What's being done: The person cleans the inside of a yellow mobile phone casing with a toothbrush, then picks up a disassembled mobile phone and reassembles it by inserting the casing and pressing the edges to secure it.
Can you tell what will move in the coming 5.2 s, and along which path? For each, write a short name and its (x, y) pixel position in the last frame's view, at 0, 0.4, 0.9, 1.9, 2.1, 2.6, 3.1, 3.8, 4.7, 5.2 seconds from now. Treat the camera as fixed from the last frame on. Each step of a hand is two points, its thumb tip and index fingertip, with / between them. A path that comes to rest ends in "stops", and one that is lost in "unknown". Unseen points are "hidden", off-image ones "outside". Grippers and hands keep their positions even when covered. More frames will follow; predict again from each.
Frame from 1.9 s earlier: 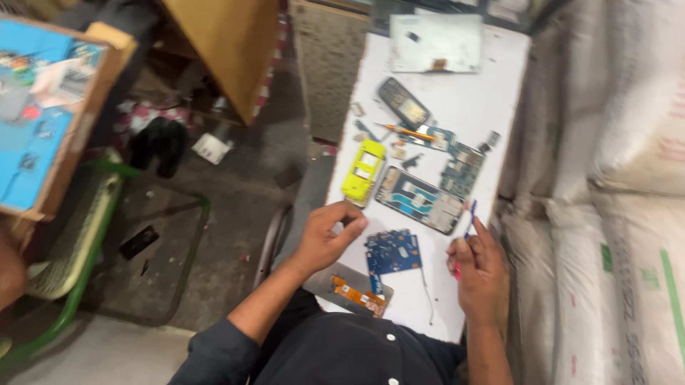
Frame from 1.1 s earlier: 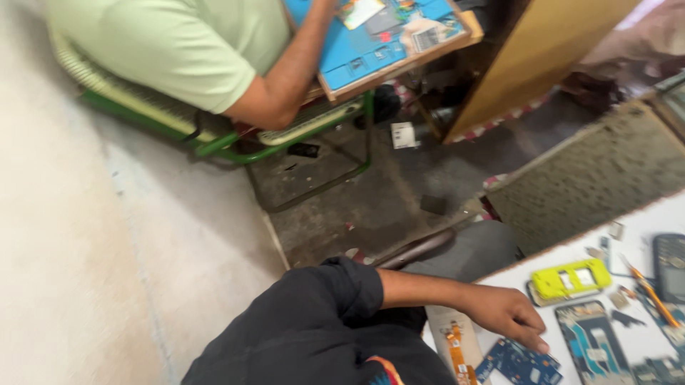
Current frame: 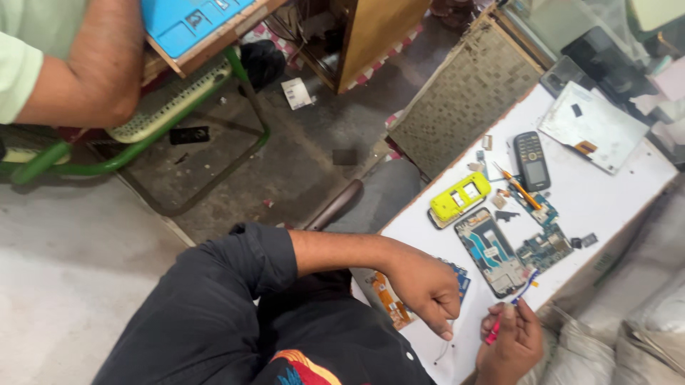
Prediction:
yellow phone casing: (460, 198) (460, 198) (460, 198) (455, 176) (458, 172) (465, 240) (456, 241) (450, 230) stops
blue and red toothbrush: (513, 304) (516, 293) (512, 308) (487, 290) (491, 290) (464, 264) (457, 267) (447, 257) (459, 261) (455, 253)
left hand: (446, 341)/(419, 303) outside/(444, 339) (494, 281)/(489, 268) (436, 187)/(445, 170) (434, 180)/(439, 164) (449, 240)/(472, 216) (434, 239)/(464, 222) (444, 218)/(452, 223) (434, 239)/(456, 210) (439, 243)/(462, 213)
right hand: (509, 310)/(518, 298) (508, 304)/(515, 296) (508, 311)/(516, 299) (484, 299)/(488, 286) (488, 298)/(492, 284) (455, 273)/(464, 264) (459, 274)/(467, 261) (444, 263)/(453, 256) (452, 259)/(460, 256) (449, 259)/(460, 251)

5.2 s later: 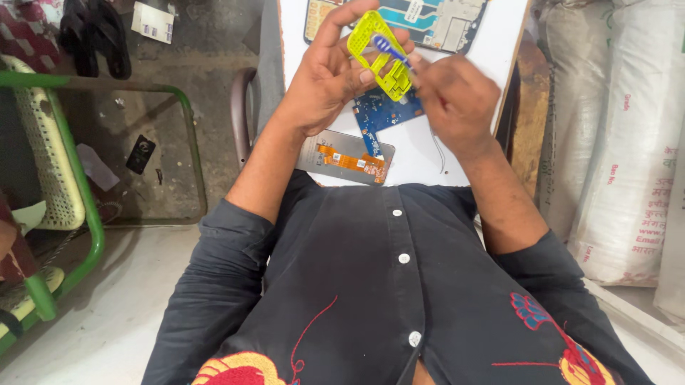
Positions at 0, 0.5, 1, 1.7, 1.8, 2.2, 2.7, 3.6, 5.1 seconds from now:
yellow phone casing: (380, 56) (386, 55) (377, 65) (365, 56) (367, 58) (382, 62) (393, 74) (395, 90) (394, 90)
blue and red toothbrush: (411, 64) (407, 76) (413, 78) (406, 66) (408, 71) (415, 74) (421, 72) (426, 82) (413, 93)
left hand: (376, 78)/(369, 11) (381, 77)/(377, 7) (369, 77)/(358, 8) (362, 70)/(345, 0) (361, 72)/(344, 2) (372, 73)/(371, 2) (384, 83)/(388, 13) (384, 94)/(389, 29) (384, 90)/(389, 28)
right hand: (414, 76)/(410, 57) (421, 82)/(417, 68) (412, 88)/(419, 69) (416, 84)/(411, 59) (416, 84)/(412, 63) (420, 82)/(418, 61) (427, 86)/(425, 61) (428, 97)/(421, 69) (423, 102)/(414, 75)

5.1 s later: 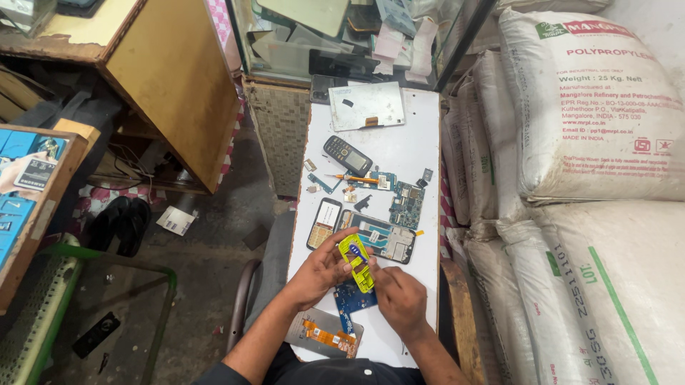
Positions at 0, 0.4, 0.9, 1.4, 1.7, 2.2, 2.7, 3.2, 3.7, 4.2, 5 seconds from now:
yellow phone casing: (359, 263) (358, 261) (354, 261) (354, 262) (352, 262) (347, 263) (348, 264) (342, 261) (341, 265) (340, 264) (343, 258)
blue and red toothbrush: (370, 266) (379, 257) (376, 256) (371, 261) (369, 265) (369, 266) (377, 257) (371, 264) (362, 274) (356, 281) (361, 271)
left hand: (353, 263)/(356, 229) (351, 265)/(356, 230) (348, 262)/(354, 227) (348, 265)/(357, 228) (345, 257)/(356, 230) (338, 246)/(359, 236) (338, 264)/(358, 232) (340, 298)/(358, 229) (329, 278)/(357, 231) (337, 266)/(358, 234) (325, 249)/(355, 235)
right hand: (376, 273)/(371, 256) (377, 268)/(375, 265) (376, 268)/(371, 254) (374, 269)/(369, 255) (375, 271)/(370, 257) (375, 272)/(371, 257) (377, 268)/(376, 251) (376, 274)/(370, 257) (367, 274)/(366, 270) (362, 279)/(361, 278) (367, 276)/(361, 262)

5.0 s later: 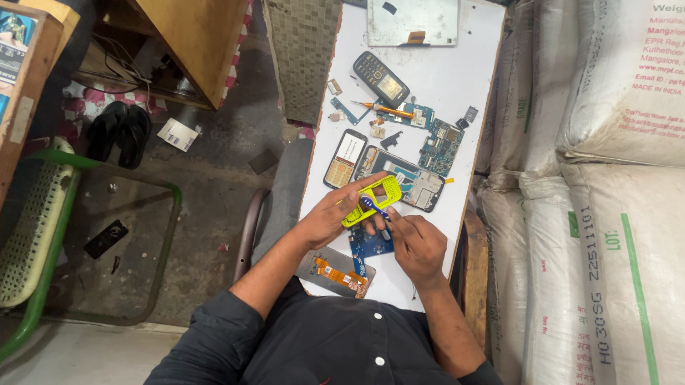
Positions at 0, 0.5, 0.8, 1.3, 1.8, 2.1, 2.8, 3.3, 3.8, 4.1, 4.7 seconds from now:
yellow phone casing: (370, 201) (371, 201) (371, 201) (374, 200) (377, 202) (378, 198) (370, 177) (370, 176) (373, 182) (372, 178) (378, 182)
blue and red toothbrush: (386, 217) (402, 207) (395, 212) (387, 217) (380, 227) (378, 227) (388, 216) (384, 218) (389, 218) (391, 215) (405, 210)
left hand: (353, 190)/(385, 177) (357, 192)/(385, 178) (360, 200)/(384, 179) (344, 198)/(383, 181) (348, 197)/(383, 185) (350, 192)/(380, 182) (353, 185)/(381, 185) (355, 188)/(380, 189) (360, 194)/(384, 195) (356, 190)/(381, 189) (363, 194)/(384, 204)
right hand: (391, 222)/(389, 207) (397, 217)/(398, 206) (395, 220)/(396, 205) (394, 222)/(392, 208) (385, 228)/(383, 213) (381, 234)/(378, 218) (391, 223)/(389, 207) (394, 222)/(393, 216) (396, 223)/(396, 211) (396, 224)/(395, 211) (404, 215)/(409, 202)

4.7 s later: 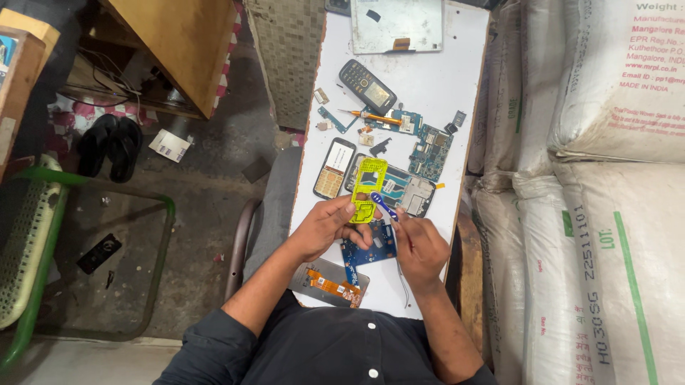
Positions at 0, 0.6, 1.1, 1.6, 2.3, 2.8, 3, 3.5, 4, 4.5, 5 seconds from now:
left hand: (351, 202)/(374, 211) (353, 202)/(368, 179) (353, 202)/(368, 176) (344, 194)/(362, 173) (343, 191)/(361, 172) stops

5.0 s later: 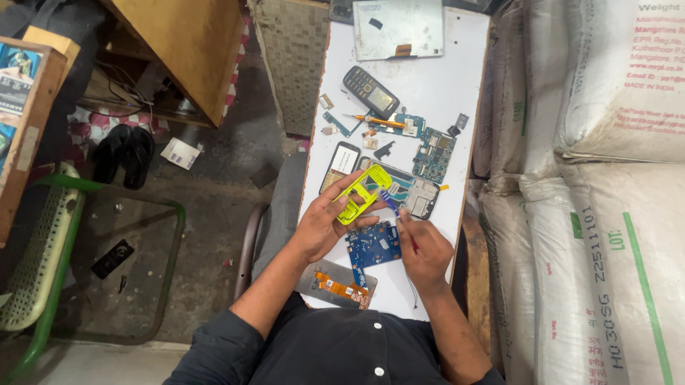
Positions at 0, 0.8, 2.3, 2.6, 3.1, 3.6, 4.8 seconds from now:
yellow phone casing: (363, 195) (363, 193) (365, 204) (357, 199) (350, 192) (345, 190) (354, 194)
blue and red toothbrush: (400, 215) (395, 218) (382, 230) (383, 228) (388, 220) (377, 229) (387, 223)
left hand: (347, 194)/(362, 171) (340, 192)/(361, 175) (362, 221)/(365, 194) (361, 217)/(356, 182) (355, 209)/(346, 165) (348, 202)/(344, 167) (351, 205)/(355, 175)
right hand: (395, 225)/(397, 218) (392, 226)/(393, 216) (381, 236)/(380, 222) (381, 237)/(380, 222) (388, 227)/(387, 211) (379, 234)/(379, 221) (388, 231)/(389, 215)

